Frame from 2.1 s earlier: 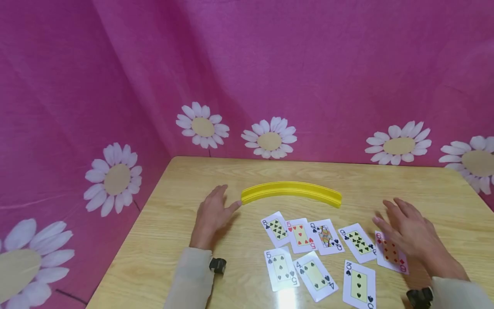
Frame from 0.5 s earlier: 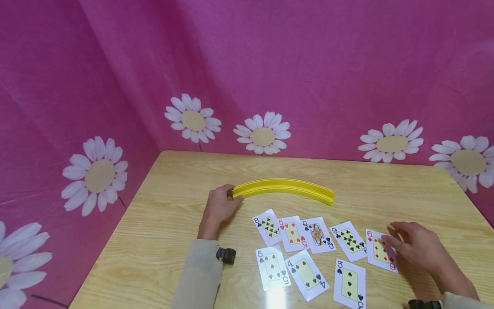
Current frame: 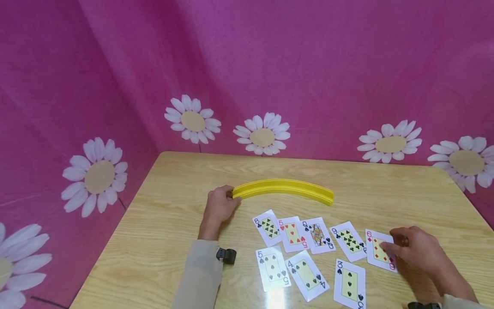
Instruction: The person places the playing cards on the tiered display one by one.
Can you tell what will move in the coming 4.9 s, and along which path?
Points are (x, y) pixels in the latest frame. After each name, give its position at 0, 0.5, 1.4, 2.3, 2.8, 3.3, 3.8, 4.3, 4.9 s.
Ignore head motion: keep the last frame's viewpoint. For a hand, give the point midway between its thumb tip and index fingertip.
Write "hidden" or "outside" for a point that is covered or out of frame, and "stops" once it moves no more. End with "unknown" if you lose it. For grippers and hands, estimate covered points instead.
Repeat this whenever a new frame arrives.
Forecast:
six of diamonds playing card: (381, 251) (380, 250) (384, 247) (378, 227) (366, 215) (342, 203) (325, 196) (314, 189) (302, 184)
right hand: (382, 235) (380, 236) (389, 230) (385, 216) (372, 204) (350, 194) (333, 189) (321, 182) (310, 177)

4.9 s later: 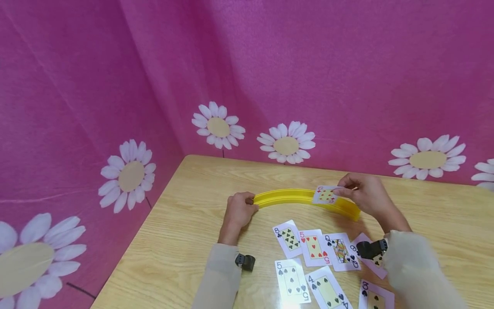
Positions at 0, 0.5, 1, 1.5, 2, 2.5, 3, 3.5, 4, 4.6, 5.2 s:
six of diamonds playing card: (326, 195) (313, 192) (300, 189) (290, 188) (280, 186) (271, 186) stops
right hand: (335, 189) (321, 186) (311, 184) (300, 182) (290, 180) (280, 180) (278, 182) (276, 182) (281, 179) (311, 188) (329, 196)

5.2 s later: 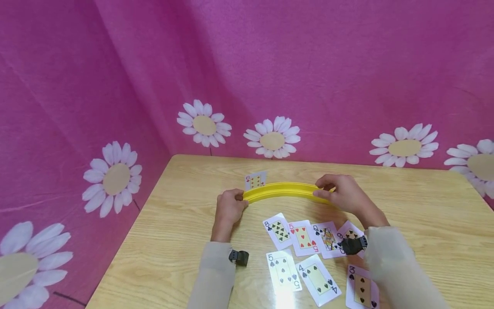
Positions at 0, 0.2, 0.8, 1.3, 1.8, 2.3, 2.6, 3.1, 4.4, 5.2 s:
nine of clubs playing card: (353, 238) (353, 238) (353, 238) (353, 238) (353, 238) (353, 238) (359, 242) (359, 243) (359, 232) (339, 213)
right hand: (314, 188) (320, 191) (333, 200) (342, 205) (347, 215) (344, 222) (344, 224) (347, 226) (358, 213) (346, 200)

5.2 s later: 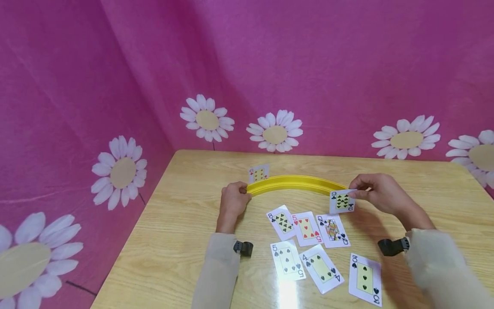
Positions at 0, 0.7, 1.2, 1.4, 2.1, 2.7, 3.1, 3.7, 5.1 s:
nine of clubs playing card: (343, 202) (321, 193) (308, 188) (303, 189) (290, 186) (278, 184) (270, 183) (263, 183) (260, 183)
right hand: (348, 192) (329, 185) (317, 181) (312, 181) (299, 178) (285, 177) (278, 176) (272, 176) (269, 177)

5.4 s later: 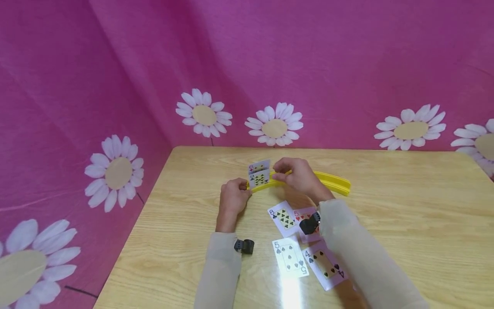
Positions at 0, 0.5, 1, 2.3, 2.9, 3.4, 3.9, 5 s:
five of hearts playing card: (308, 225) (308, 225) (308, 225) (310, 225) (309, 224) (309, 224) (309, 224) (311, 215)
right hand: (275, 172) (289, 176) (300, 186) (308, 208) (309, 211) (309, 211) (309, 211) (317, 202)

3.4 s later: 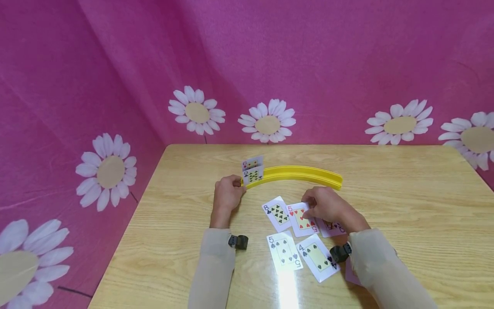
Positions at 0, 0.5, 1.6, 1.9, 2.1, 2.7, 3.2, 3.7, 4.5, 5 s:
five of hearts playing card: (303, 219) (302, 219) (304, 210) (303, 204) (301, 198) (295, 177) (290, 172) (285, 164) (277, 160) (277, 161)
right hand: (302, 206) (303, 206) (310, 197) (311, 192) (309, 187) (304, 171) (299, 165) (295, 159) (287, 155) (286, 157)

